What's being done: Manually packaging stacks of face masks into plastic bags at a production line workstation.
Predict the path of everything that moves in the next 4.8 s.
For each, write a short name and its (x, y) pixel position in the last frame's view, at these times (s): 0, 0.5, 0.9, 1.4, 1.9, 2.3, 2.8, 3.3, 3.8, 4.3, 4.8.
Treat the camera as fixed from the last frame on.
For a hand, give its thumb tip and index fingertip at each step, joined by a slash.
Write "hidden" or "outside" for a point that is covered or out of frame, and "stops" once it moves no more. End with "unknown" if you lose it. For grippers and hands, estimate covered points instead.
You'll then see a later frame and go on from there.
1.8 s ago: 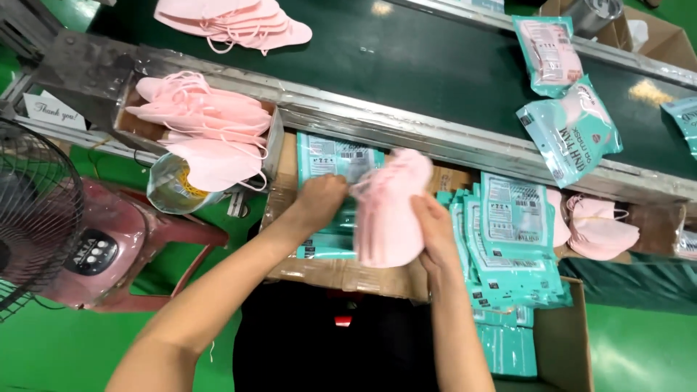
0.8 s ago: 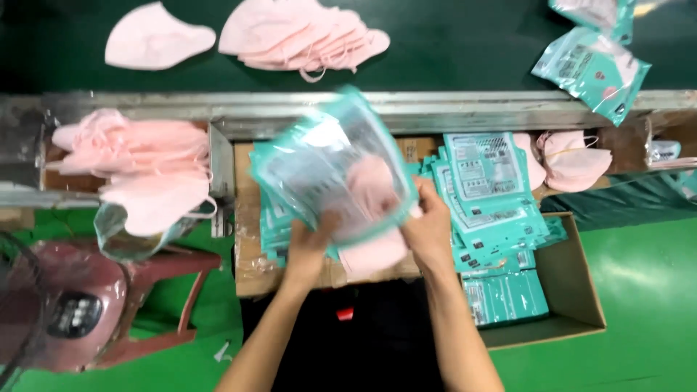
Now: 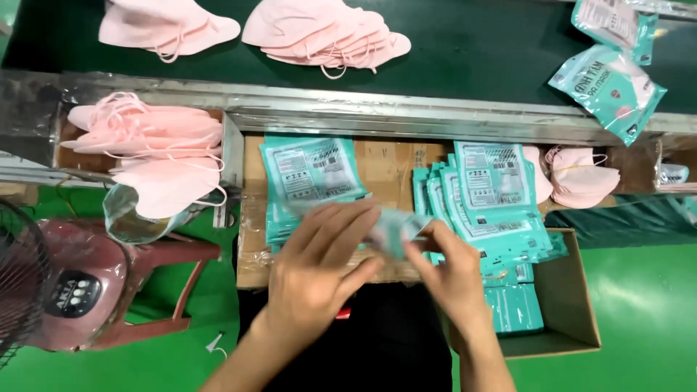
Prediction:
stack of pink face masks: (382, 241) (386, 258) (398, 261) (579, 60) (646, 53) stops
teal plastic mask bag: (390, 231) (391, 249) (400, 251) (566, 55) (630, 53) stops
stack of pink face masks: (325, 36) (325, 36) (325, 36) (321, 25) (407, 13) (390, 24) (387, 27) (397, 18) (418, 28) (361, 212) (376, 240)
teal plastic mask bag: (313, 174) (313, 174) (313, 174) (313, 174) (313, 174) (313, 174) (313, 174) (313, 174) (304, 168) (301, 186) (310, 188)
left hand: (379, 257)/(379, 227) (343, 228)/(346, 217) (372, 235)/(370, 225) (355, 63)/(348, 7) (390, 27)/outside (380, 57)/outside (385, 64)/outside (375, 59)/outside (326, 210)/(322, 202) (325, 213)/(335, 201) (329, 214)/(327, 201)
right hand: (407, 246)/(413, 230) (454, 214)/(454, 210) (421, 227)/(425, 227) (485, 74)/(513, 42) (406, 38)/outside (385, 58)/outside (380, 57)/outside (407, 49)/(403, 37) (434, 40)/(434, 45) (376, 194)/(377, 174) (393, 215)/(392, 190)

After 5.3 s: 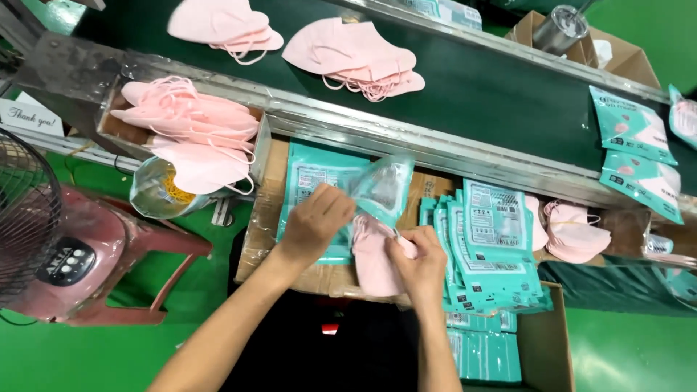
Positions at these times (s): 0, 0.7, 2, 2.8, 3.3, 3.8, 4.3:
stack of pink face masks: (378, 256) (359, 220) hidden (379, 295) (420, 269) (564, 100) (564, 100)
teal plastic mask bag: (359, 196) (311, 165) (370, 267) (384, 285) (427, 260) (561, 92) (561, 92)
left hand: (350, 214)/(352, 211) (356, 231)/(351, 220) (414, 284)/(416, 261) (389, 252)/(390, 245) (477, 237)/(486, 223) (526, 176)/(548, 122) (527, 173)/(545, 123)
right hand: (387, 242)/(396, 240) (391, 247)/(383, 230) (392, 297)/(399, 279) (441, 261)/(448, 254) (490, 253)/(503, 225) outside outside

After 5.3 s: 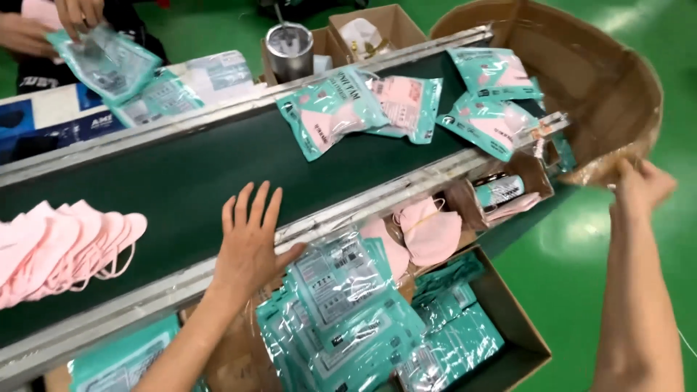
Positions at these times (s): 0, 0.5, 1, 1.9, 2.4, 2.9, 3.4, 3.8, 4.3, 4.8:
stack of pink face masks: (65, 250) (65, 250) (71, 213) (147, 205) (198, 178) (255, 339) (228, 387) (229, 374) (212, 326) (223, 372)
teal plastic mask bag: (125, 362) (125, 362) (125, 362) (125, 362) (126, 383) (156, 356) outside (154, 340) (174, 328) outside
large rounded cardboard bin: (572, 93) (590, 123) hidden hidden hidden hidden hidden hidden hidden hidden
left hand: (303, 247)/(279, 192) (294, 262)/(278, 210) (81, 267)/(17, 229) (76, 299)/outside outside outside outside outside outside outside
right hand: (635, 187)/(636, 182) (571, 203)/(575, 193) (498, 227)/(487, 218) (46, 296)/(36, 218) (138, 240)/(142, 236) (203, 385)/(200, 362) outside outside outside outside

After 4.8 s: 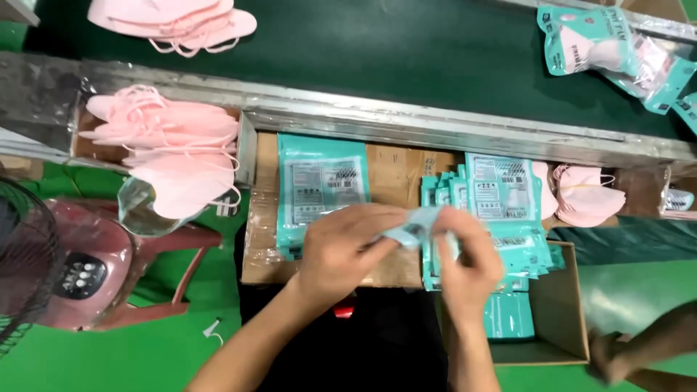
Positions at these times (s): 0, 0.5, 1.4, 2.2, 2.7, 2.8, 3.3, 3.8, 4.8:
stack of pink face masks: (392, 220) (404, 263) (406, 54) stops
teal plastic mask bag: (412, 229) (406, 254) (399, 56) stops
stack of pink face masks: (171, 147) (171, 147) (176, 148) (193, 132) (353, 30) (345, 68) (373, 138) (461, 240) (434, 245)
left hand: (399, 235)/(400, 215) (380, 232)/(381, 227) (159, 226)/(81, 205) (161, 213)/(155, 192) (177, 169)/(177, 149) (252, 178)/(256, 153) (379, 175)/(365, 179) (432, 240)/(415, 183) (439, 264)/(411, 198)
right hand: (432, 236)/(444, 209) (449, 221)/(448, 220) (215, 229)/(149, 142) (167, 124)/(172, 106) (350, 27)/(367, 24) (344, 60)/(361, 47) (473, 157)/(489, 134) (471, 239)/(469, 219) (444, 253)/(482, 205)

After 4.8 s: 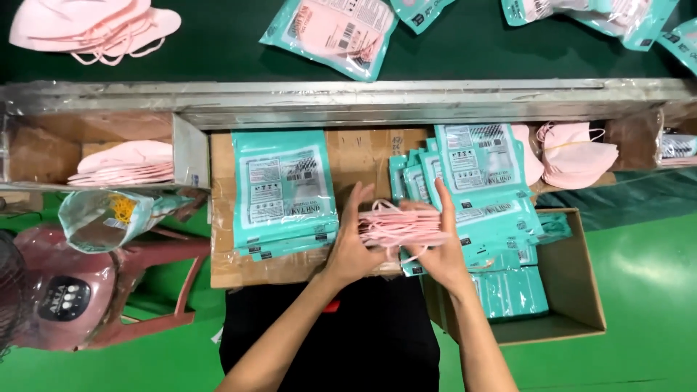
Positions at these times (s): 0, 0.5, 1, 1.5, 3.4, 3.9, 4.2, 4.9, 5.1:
stack of pink face masks: (401, 228) (431, 201) (318, 239) (328, 230) (335, 178) (304, 250) (310, 247) (264, 28) (264, 28)
teal plastic mask bag: (283, 187) (283, 187) (272, 174) (258, 175) (336, 173) (307, 241) (310, 236) (260, 23) (260, 23)
pile of empty teal bags: (474, 196) (474, 196) (474, 196) (474, 196) (474, 196) (474, 196) (474, 196) (453, 201) (443, 205)
left hand: (398, 247)/(355, 181) (305, 239)/(309, 224) (286, 241)/(292, 214) (255, 200)/(251, 193) (200, 247)/(195, 227) (204, 212)/(205, 209) (244, 202)/(240, 199) (378, 181)/(349, 162) (410, 222)/(390, 217)
right hand: (401, 235)/(436, 179) (438, 204)/(437, 189) (323, 220)/(316, 206) (320, 214)/(326, 213) (357, 124)/(357, 124) (360, 173)/(356, 181) (333, 186)/(339, 192) (511, 171)/(534, 169) (482, 210)/(513, 193)

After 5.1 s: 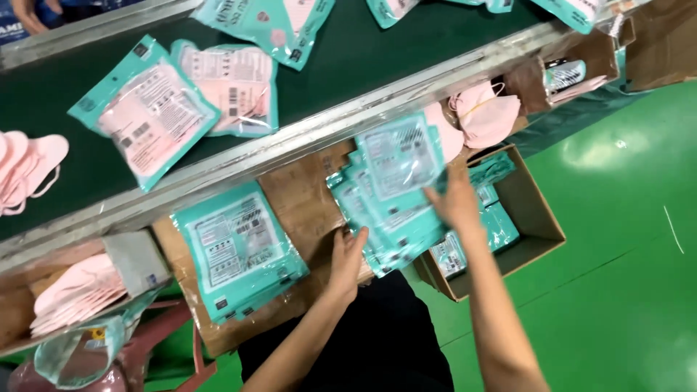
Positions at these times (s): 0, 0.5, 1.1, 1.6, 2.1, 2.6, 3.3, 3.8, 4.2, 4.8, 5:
pile of empty teal bags: (394, 191) (368, 208) (375, 214) (412, 190) (386, 189) (379, 199) (397, 242) (384, 194) (371, 192) (371, 213) (376, 240)
left hand: (364, 229)/(348, 225) (358, 222)/(357, 222) (369, 231)/(361, 219) (381, 229)/(358, 189) (376, 202)/(372, 191) (369, 219)/(369, 210) (373, 268)/(383, 257) (362, 215)/(369, 196) (344, 214)/(347, 208) (356, 245)/(354, 230) (359, 259)/(358, 247)
right hand: (424, 190)/(446, 165) (400, 222)/(417, 183) (408, 199)/(416, 183) (438, 208)/(442, 186) (487, 191)/(470, 158) (479, 233)/(440, 211) (488, 209)/(479, 173) (432, 233)/(475, 166) (402, 214)/(389, 185) (426, 212)/(404, 212) (410, 256)/(406, 220)

